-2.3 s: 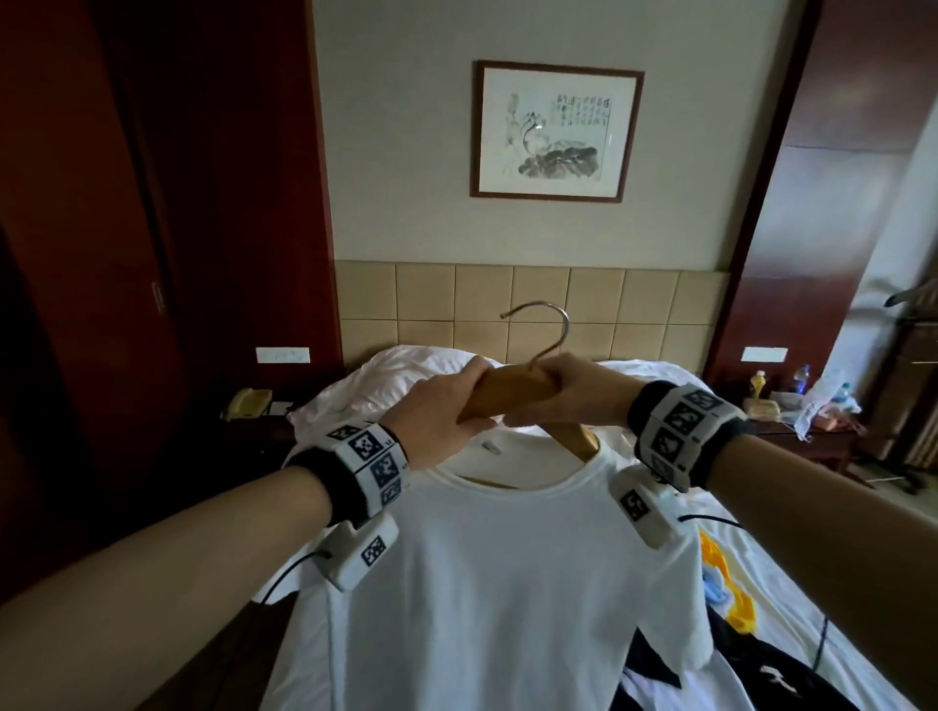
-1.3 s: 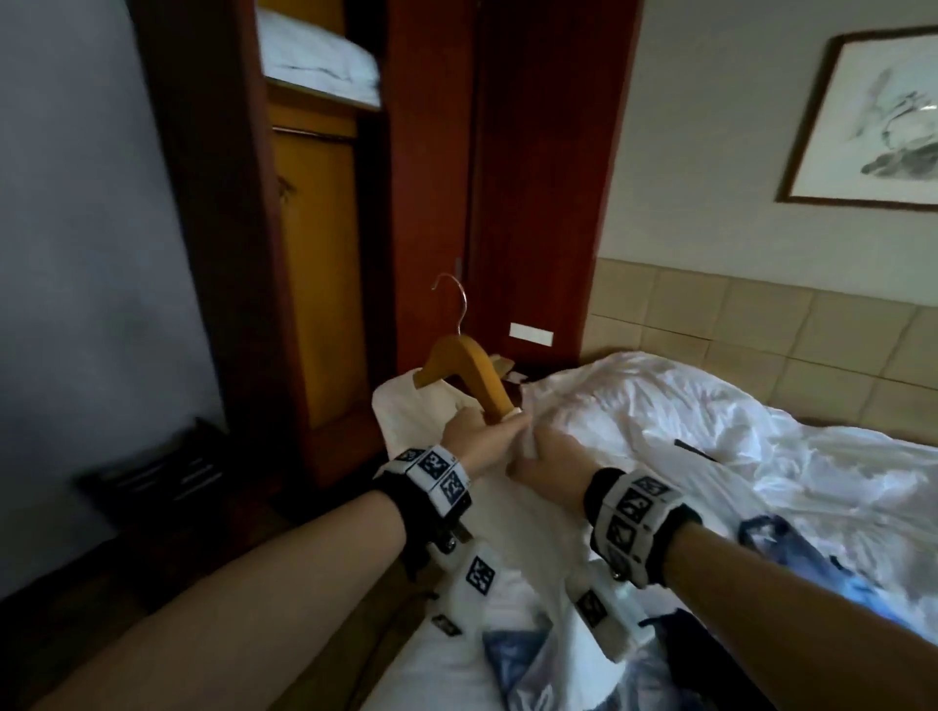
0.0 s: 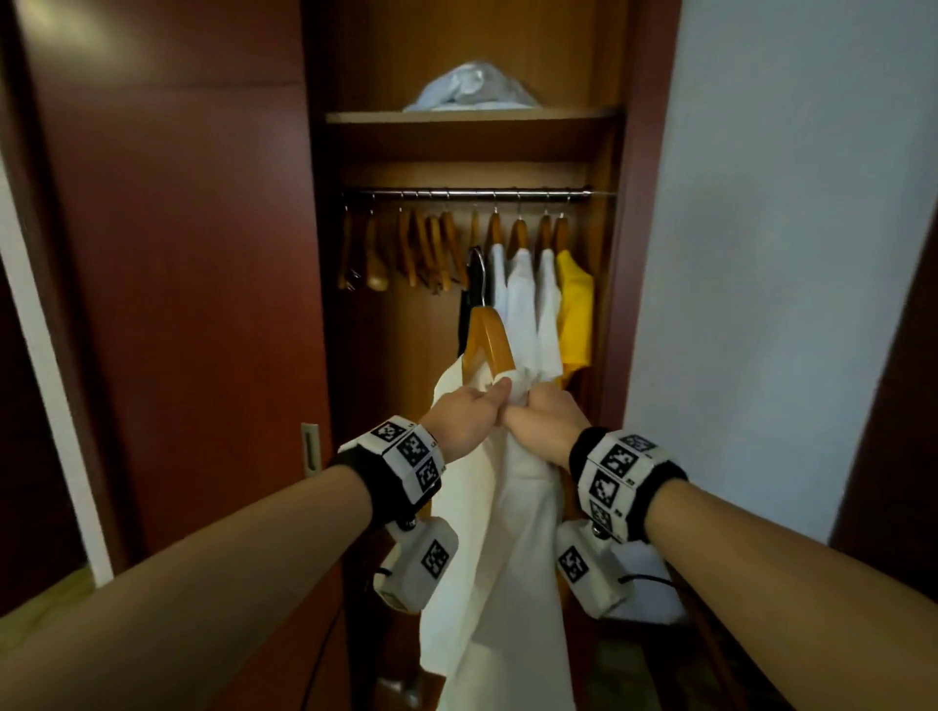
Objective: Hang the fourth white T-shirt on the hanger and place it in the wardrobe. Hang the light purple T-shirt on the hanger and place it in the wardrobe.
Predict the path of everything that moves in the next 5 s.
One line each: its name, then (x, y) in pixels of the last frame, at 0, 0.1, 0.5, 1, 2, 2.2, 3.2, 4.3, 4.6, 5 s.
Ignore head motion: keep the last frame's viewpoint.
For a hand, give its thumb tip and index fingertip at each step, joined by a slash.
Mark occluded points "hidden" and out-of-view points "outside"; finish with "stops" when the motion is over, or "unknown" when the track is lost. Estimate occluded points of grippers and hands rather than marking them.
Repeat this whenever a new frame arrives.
white T-shirt: (498, 550) (479, 503) (460, 409) (455, 353) (439, 308) (441, 313) (402, 369) hidden hidden hidden
wooden hanger: (487, 334) (476, 308) (472, 276) (438, 256) (446, 212) (445, 219) (412, 228) hidden hidden hidden
wooden hanger with crossbar: (453, 246) (453, 246) (453, 246) (453, 246) (453, 246) (453, 246) (470, 257) outside hidden hidden
left hand: (509, 377)/(498, 417) (492, 349)/(481, 387) (480, 304)/(478, 329) (455, 275)/(452, 290) (446, 263)/(447, 250) (446, 267)/(444, 259) (429, 289)/(425, 276) outside unknown
right hand: (499, 407)/(502, 422) (484, 373)/(491, 386) (480, 320)/(482, 324) (446, 297)/(456, 300) (449, 238)/(457, 242) (445, 244)/(453, 248) (436, 280)/(435, 292) outside unknown

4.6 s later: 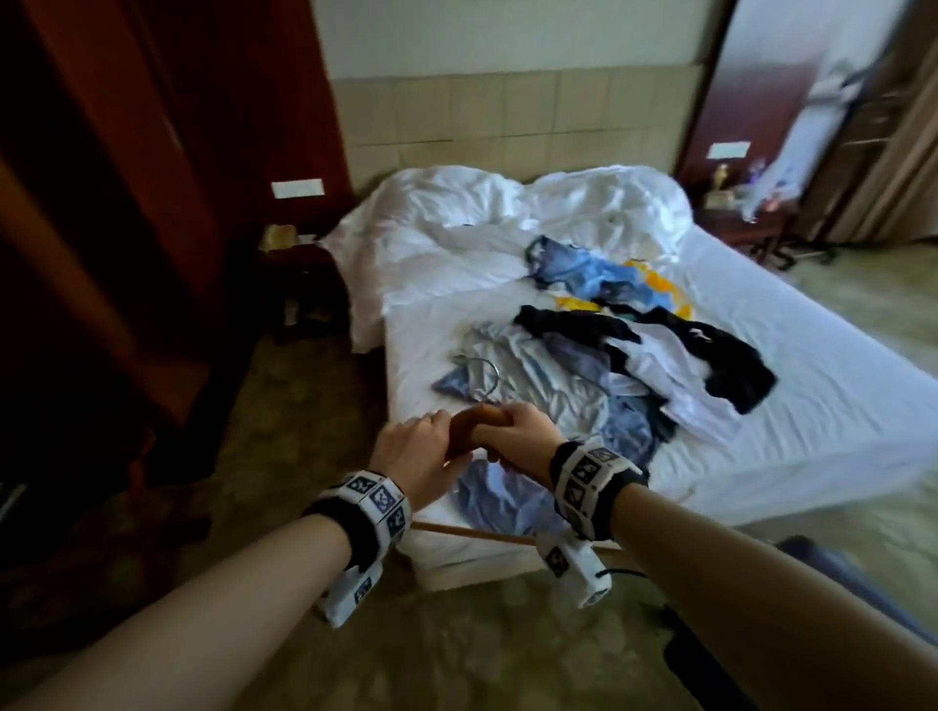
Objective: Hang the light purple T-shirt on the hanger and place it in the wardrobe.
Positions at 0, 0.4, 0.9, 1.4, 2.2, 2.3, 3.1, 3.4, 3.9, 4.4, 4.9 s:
wooden hanger with crossbar: (475, 425) (592, 348) (651, 305) (673, 289) (634, 333) (631, 320) (626, 212) (616, 144) (602, 85) (635, 96) (632, 111)
light purple gradient T-shirt: (586, 359) (586, 359) (586, 359) (586, 359) (578, 336) (587, 323) (588, 202) (569, 191) (583, 179) (599, 183) (593, 188)
left hand: (474, 450)/(449, 431) (582, 381)/(568, 364) (638, 329)/(634, 322) (625, 319)/(622, 312) (595, 348)/(590, 352) (603, 332)/(600, 337) (596, 60)/(599, 68) (564, 121)/(559, 100) (603, 206)/(584, 205) (574, 137)/(574, 142) (588, 116)/(587, 127)
right hand: (471, 437)/(477, 442) (590, 367)/(597, 374) (644, 303)/(645, 333) (662, 296)/(663, 314) (623, 350)/(630, 350) (618, 337)/(626, 335) (609, 207)/(608, 209) (594, 155)/(591, 155) (589, 101)/(582, 105) (604, 117)/(619, 111) (615, 135)/(618, 128)

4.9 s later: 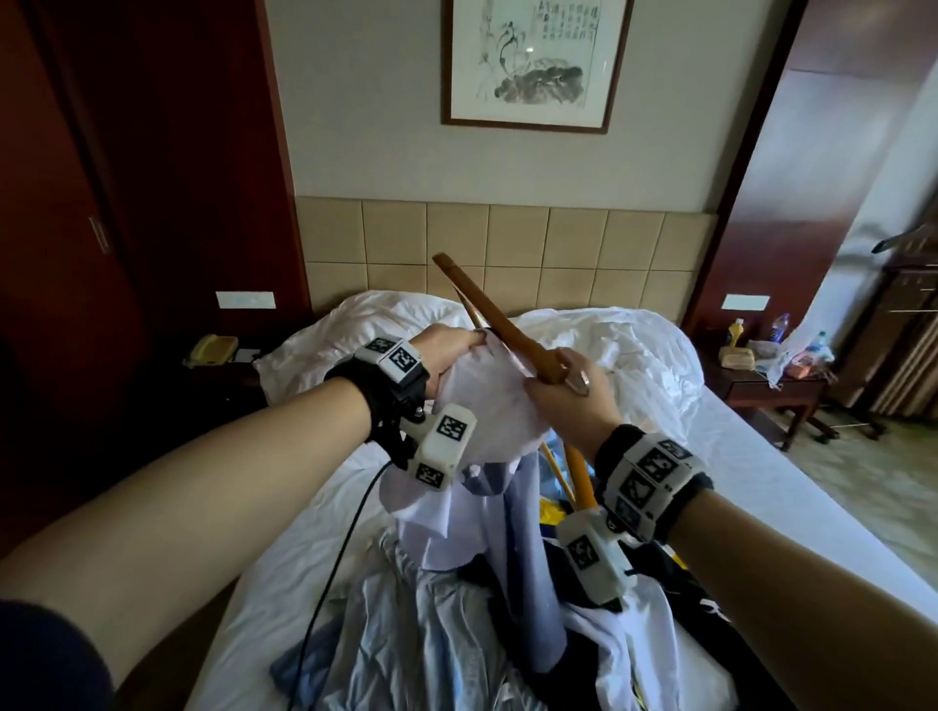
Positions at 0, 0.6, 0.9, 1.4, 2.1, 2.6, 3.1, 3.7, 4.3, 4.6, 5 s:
wooden hanger with crossbar: (550, 367) (537, 306) (525, 328) (556, 309) (558, 316) (527, 367) (569, 384) (595, 263) (534, 307) (572, 267) (513, 380)
light purple gradient T-shirt: (484, 476) (470, 511) (501, 486) (474, 509) (497, 482) (470, 524) (474, 534) (407, 507) (444, 526) (436, 522) (430, 516)
left hand: (490, 338)/(489, 355) (491, 367)/(468, 392) (477, 332)/(491, 350) (527, 395)/(496, 403) (514, 349)/(518, 357) (487, 429)/(489, 384) (398, 431)/(376, 445) (440, 413)/(417, 411) (424, 381)/(386, 391) (416, 408)/(390, 417) (419, 380)/(396, 385)
right hand: (533, 383)/(534, 376) (521, 335)/(518, 324) (484, 343)/(500, 347) (539, 334)/(539, 334) (519, 336)/(529, 319) (504, 389)/(515, 382) (550, 405)/(560, 401) (568, 263)/(566, 264) (514, 304)/(512, 313) (555, 251)/(541, 244) (490, 382)/(495, 406)

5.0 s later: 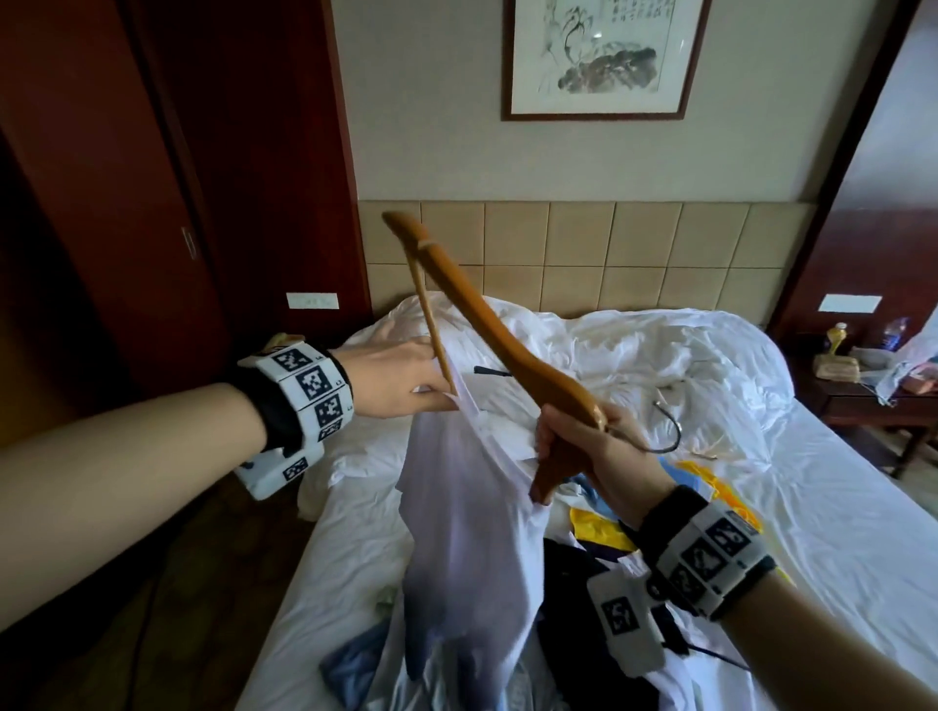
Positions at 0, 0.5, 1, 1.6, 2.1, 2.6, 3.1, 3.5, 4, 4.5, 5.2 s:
wooden hanger with crossbar: (567, 408) (583, 455) (572, 400) (518, 346) (519, 357) (492, 352) (464, 345) (254, 408) hidden hidden hidden
light purple gradient T-shirt: (472, 550) (498, 556) (545, 582) (520, 551) (509, 551) (500, 539) (517, 551) (414, 616) outside hidden hidden
left hand: (462, 403)/(440, 403) (373, 382)/(378, 396) (513, 444)/(520, 399) (473, 388)/(458, 381) (473, 390)/(460, 377) (453, 393)/(447, 390) (432, 379)/(432, 369) (270, 431)/(242, 403) outside unknown
right hand: (540, 410)/(545, 436) (577, 477)/(566, 470) (561, 426)/(572, 429) (635, 418)/(654, 430) (624, 418)/(624, 421) (636, 407)/(635, 411) (575, 458)/(578, 449) (388, 505)/(416, 516) outside unknown

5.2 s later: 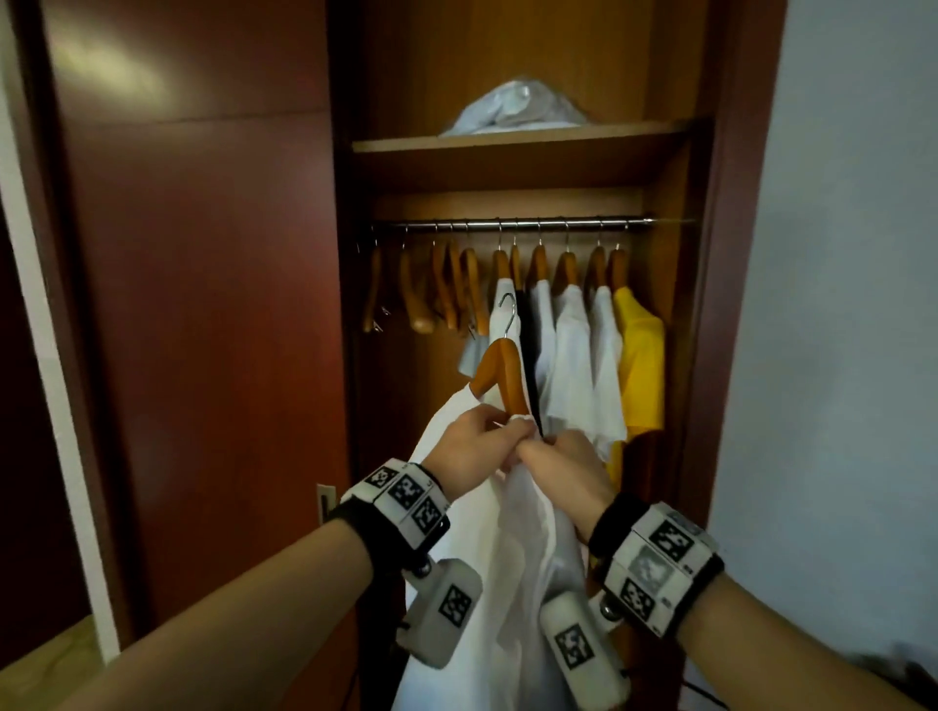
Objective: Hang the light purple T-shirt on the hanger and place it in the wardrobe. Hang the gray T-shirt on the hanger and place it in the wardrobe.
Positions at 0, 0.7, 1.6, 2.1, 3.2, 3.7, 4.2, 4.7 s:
wooden hanger with crossbar: (503, 365) (472, 289) (465, 256) (466, 257) (382, 267) (382, 267) hidden hidden
light purple gradient T-shirt: (491, 586) (463, 396) (450, 357) (460, 350) (344, 374) (344, 374) hidden hidden
wooden hanger with metal clips: (472, 276) (472, 276) (472, 276) (472, 276) (460, 293) (569, 422) outside hidden
left hand: (529, 413)/(523, 422) (498, 314)/(501, 330) (466, 301)/(463, 287) (468, 296)/(460, 287) (423, 342)/(418, 316) (522, 429)/(530, 396) outside unknown
right hand: (520, 448)/(512, 462) (490, 330)/(490, 338) (470, 268)/(477, 279) (467, 282)/(477, 297) (430, 337)/(430, 358) (500, 510)/(512, 542) outside unknown

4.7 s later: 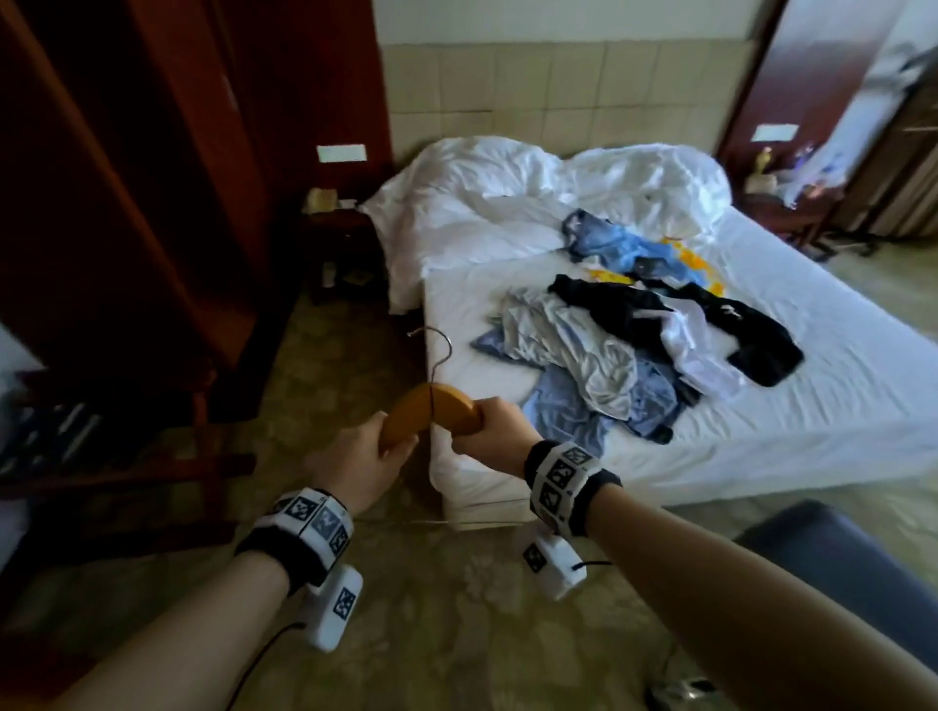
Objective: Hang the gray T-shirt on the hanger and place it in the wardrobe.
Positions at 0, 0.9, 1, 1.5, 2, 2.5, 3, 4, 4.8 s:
wooden hanger with metal clips: (432, 406) (691, 292) (702, 287) (703, 298) (669, 329) (654, 340) (653, 256) (716, 53) (714, 68)
gray T-shirt: (572, 349) (572, 349) (572, 349) (572, 349) (572, 349) (563, 335) (579, 284) (675, 211) (654, 211)
left hand: (416, 436)/(398, 437) (667, 314)/(653, 314) (677, 308)/(664, 307) (683, 317)/(681, 312) (620, 370)/(621, 369) (624, 360)/(618, 364) (648, 270)/(644, 274) (695, 93)/(692, 98) (704, 105)/(698, 101)
right hand: (455, 443)/(462, 439) (682, 321)/(692, 329) (691, 312)/(703, 318) (702, 286)/(699, 306) (652, 331)/(661, 341) (641, 346)/(642, 345) (648, 272)/(643, 263) (698, 84)/(700, 74) (703, 92)/(693, 83)

